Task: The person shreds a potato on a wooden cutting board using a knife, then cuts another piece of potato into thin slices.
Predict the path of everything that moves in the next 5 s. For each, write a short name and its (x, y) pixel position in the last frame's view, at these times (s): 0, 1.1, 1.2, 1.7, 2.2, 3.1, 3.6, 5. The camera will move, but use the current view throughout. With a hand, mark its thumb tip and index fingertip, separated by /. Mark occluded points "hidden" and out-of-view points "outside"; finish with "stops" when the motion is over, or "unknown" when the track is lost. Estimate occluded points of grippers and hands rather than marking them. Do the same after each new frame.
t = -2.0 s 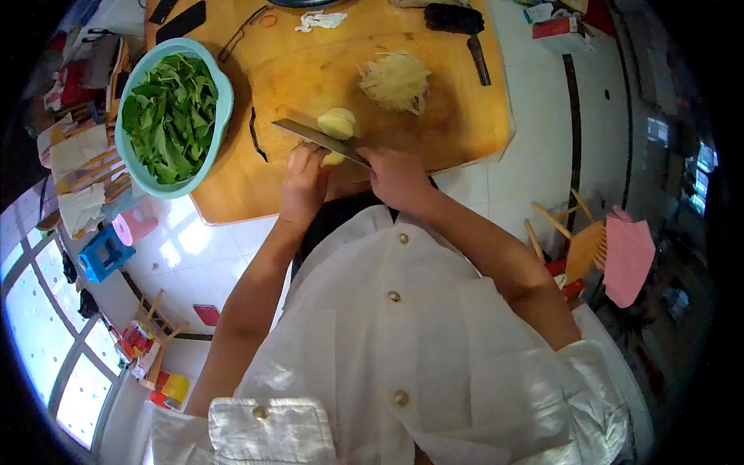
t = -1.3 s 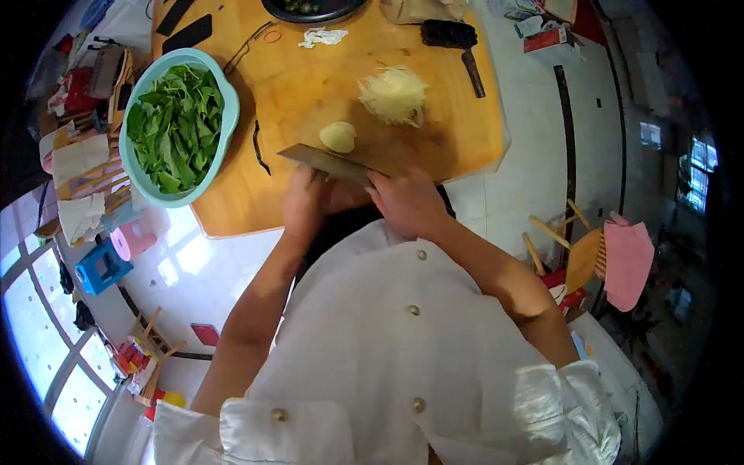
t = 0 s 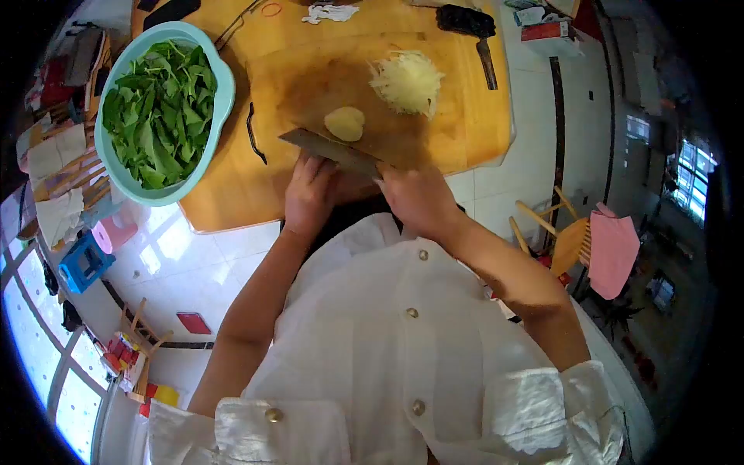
steel cleaver: (336, 152) (342, 161) (358, 174) (321, 147) (357, 176) (356, 176) (324, 151) (348, 176)
right hand: (381, 183)/(383, 168) (394, 198)/(396, 185) (413, 212)/(415, 200) (371, 183)/(371, 168) (413, 214)/(413, 194) (414, 213)/(411, 193) (364, 175)/(368, 155) (405, 219)/(404, 197)

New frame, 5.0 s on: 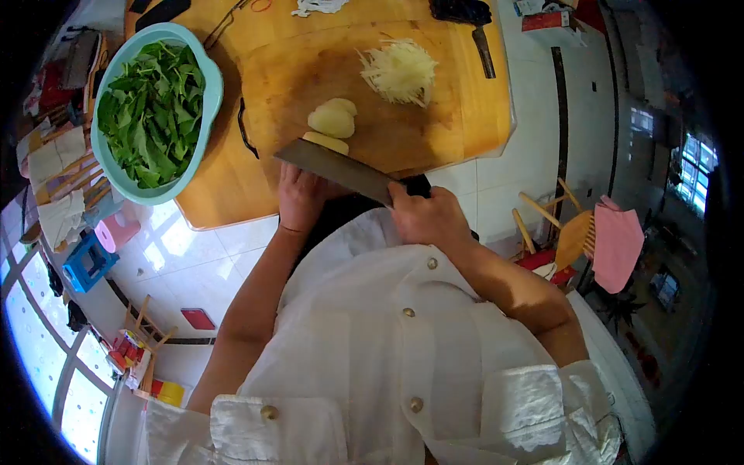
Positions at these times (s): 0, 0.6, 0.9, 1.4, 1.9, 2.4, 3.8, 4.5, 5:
steel cleaver: (339, 170) (309, 145) (311, 144) (327, 166) (336, 171) (315, 149) (310, 147) (338, 175) (306, 147)
right hand: (398, 212)/(397, 190) (361, 174)/(363, 153) (349, 176)/(340, 142) (385, 209)/(386, 186) (395, 214)/(392, 189) (369, 182)/(365, 159) (350, 175)/(356, 139) (398, 220)/(389, 189) (359, 181)/(358, 162)

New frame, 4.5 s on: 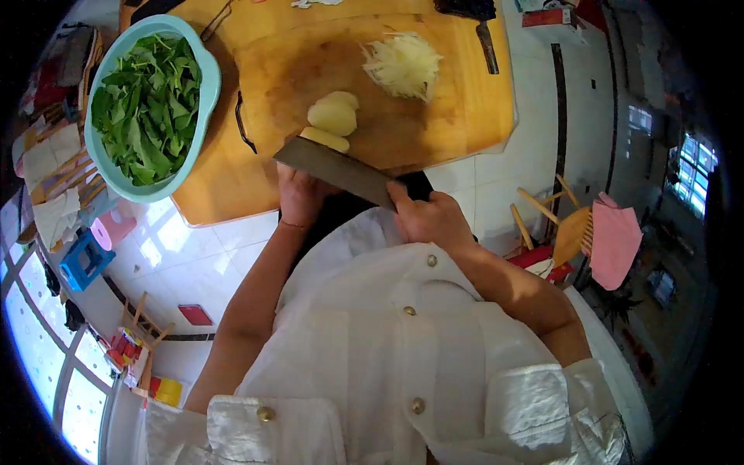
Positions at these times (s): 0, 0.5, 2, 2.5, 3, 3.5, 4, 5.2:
steel cleaver: (339, 171) (306, 142) (339, 173) (325, 164) (310, 146) (312, 148) (335, 174) (308, 145)
right hand: (400, 217)/(392, 186) (360, 177)/(360, 157) (402, 221)/(392, 191) (387, 215)/(386, 188) (356, 178)/(354, 147) (362, 188)/(361, 158) (397, 218)/(388, 187) (333, 142)/(343, 140)

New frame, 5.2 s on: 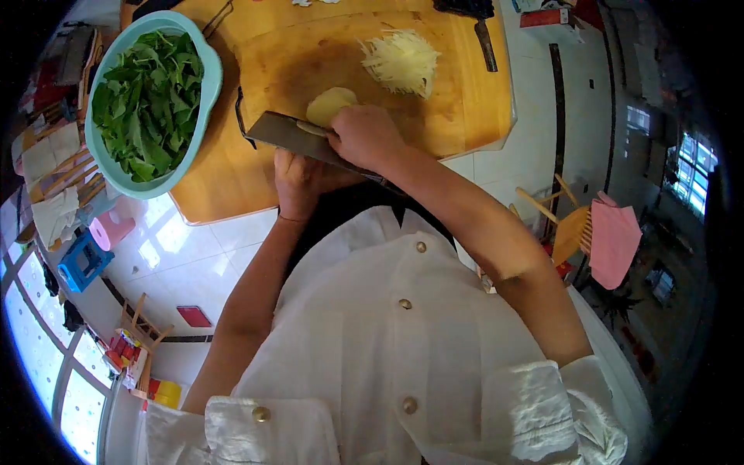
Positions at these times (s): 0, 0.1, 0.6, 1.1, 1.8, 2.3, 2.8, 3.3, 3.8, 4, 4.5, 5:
steel cleaver: (308, 139) (308, 139) (308, 139) (305, 134) (307, 137) (329, 168) (327, 159) (308, 142) (331, 175) (331, 173) (318, 163) (303, 146)
thin potato slice: (315, 129) (315, 126) (329, 112) stops
right hand: (333, 137)/(343, 136) (332, 133)/(341, 131) (352, 132)/(353, 115) (350, 166)/(359, 153) (352, 170)/(357, 158) (386, 215)/(381, 185) (386, 215)/(385, 182) (362, 180)/(360, 157) (398, 220)/(388, 188) (396, 220)/(387, 188) (380, 215)/(377, 183) (360, 174)/(355, 145)

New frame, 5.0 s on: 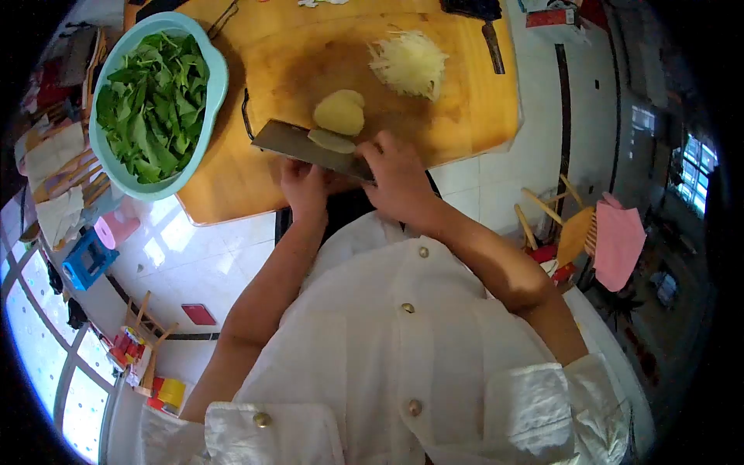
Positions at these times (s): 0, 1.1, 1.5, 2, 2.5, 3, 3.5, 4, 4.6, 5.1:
steel cleaver: (310, 149) (332, 175) (310, 147) (313, 148) (341, 178) (325, 168) (309, 150) (307, 152) (329, 186) (326, 184)
right hand: (368, 177)/(363, 148) (396, 229)/(392, 193) (364, 182)/(363, 160) (361, 179)/(362, 138) (406, 223)/(392, 191) (387, 216)/(383, 186) (359, 182)/(345, 148) (358, 187)/(355, 161) (400, 227)/(384, 196) (387, 223)/(383, 205)

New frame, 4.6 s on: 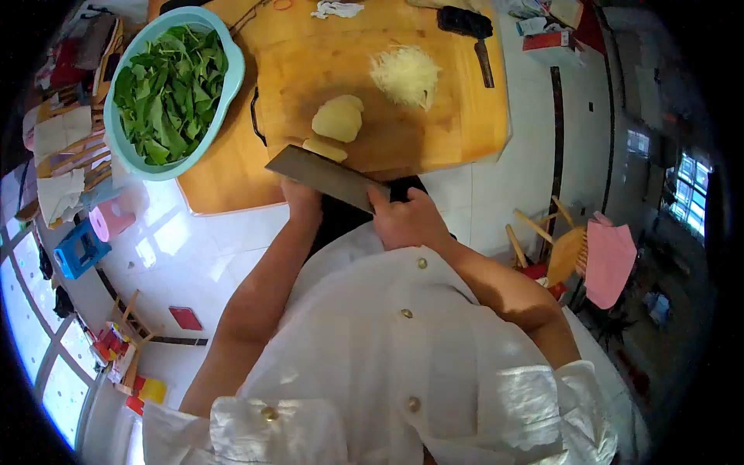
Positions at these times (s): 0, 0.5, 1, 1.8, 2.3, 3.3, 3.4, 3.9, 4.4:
steel cleaver: (327, 178) (324, 176) (307, 153) (323, 176) (307, 154) (307, 156) (307, 155) (308, 147) (321, 180)
right hand: (390, 220)/(377, 190) (378, 217)/(376, 199) (357, 177)/(354, 161) (383, 215)/(379, 195) (365, 183)/(364, 172) (342, 188)/(347, 155) (354, 185)/(353, 164) (346, 173)/(357, 168) (380, 218)/(371, 192)

